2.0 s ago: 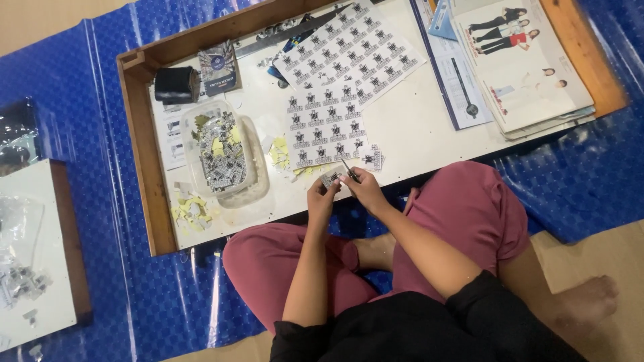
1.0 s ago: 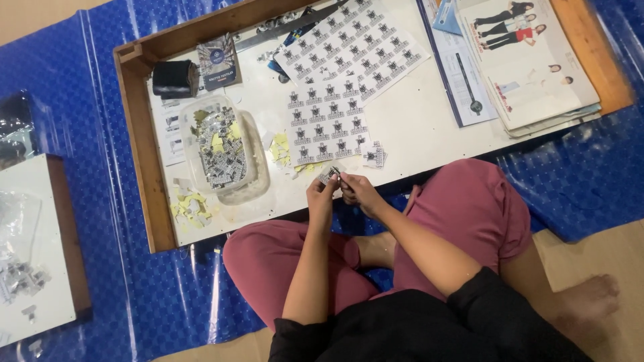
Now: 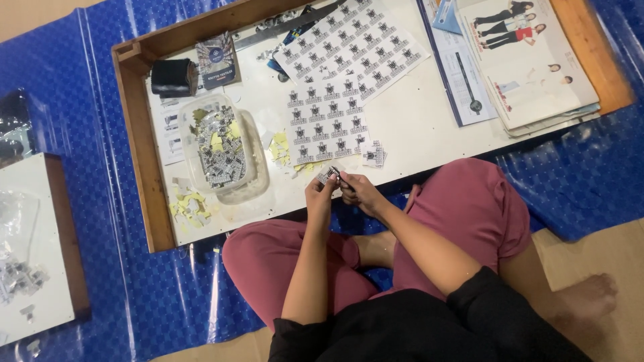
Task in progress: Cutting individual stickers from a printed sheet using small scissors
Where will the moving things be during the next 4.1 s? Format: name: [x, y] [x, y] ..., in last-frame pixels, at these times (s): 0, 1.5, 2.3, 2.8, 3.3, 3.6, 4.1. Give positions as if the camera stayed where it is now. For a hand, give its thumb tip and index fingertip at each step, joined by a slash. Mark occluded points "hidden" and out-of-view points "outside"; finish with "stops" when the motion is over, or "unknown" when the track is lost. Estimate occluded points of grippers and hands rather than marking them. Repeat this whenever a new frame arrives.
small printed sticker piece: [329, 175] [340, 182] stops

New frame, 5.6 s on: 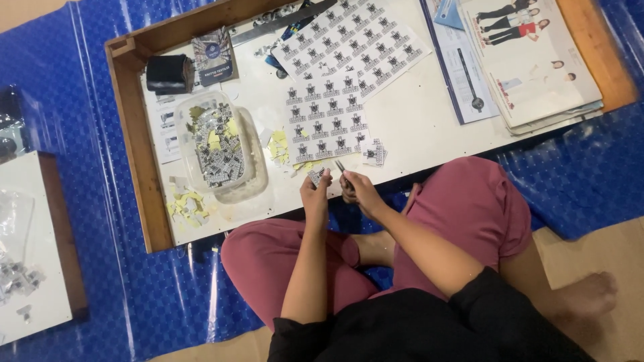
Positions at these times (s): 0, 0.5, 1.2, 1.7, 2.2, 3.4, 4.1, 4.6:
left hand: [328, 171]/[329, 178] [339, 172]/[336, 180] stops

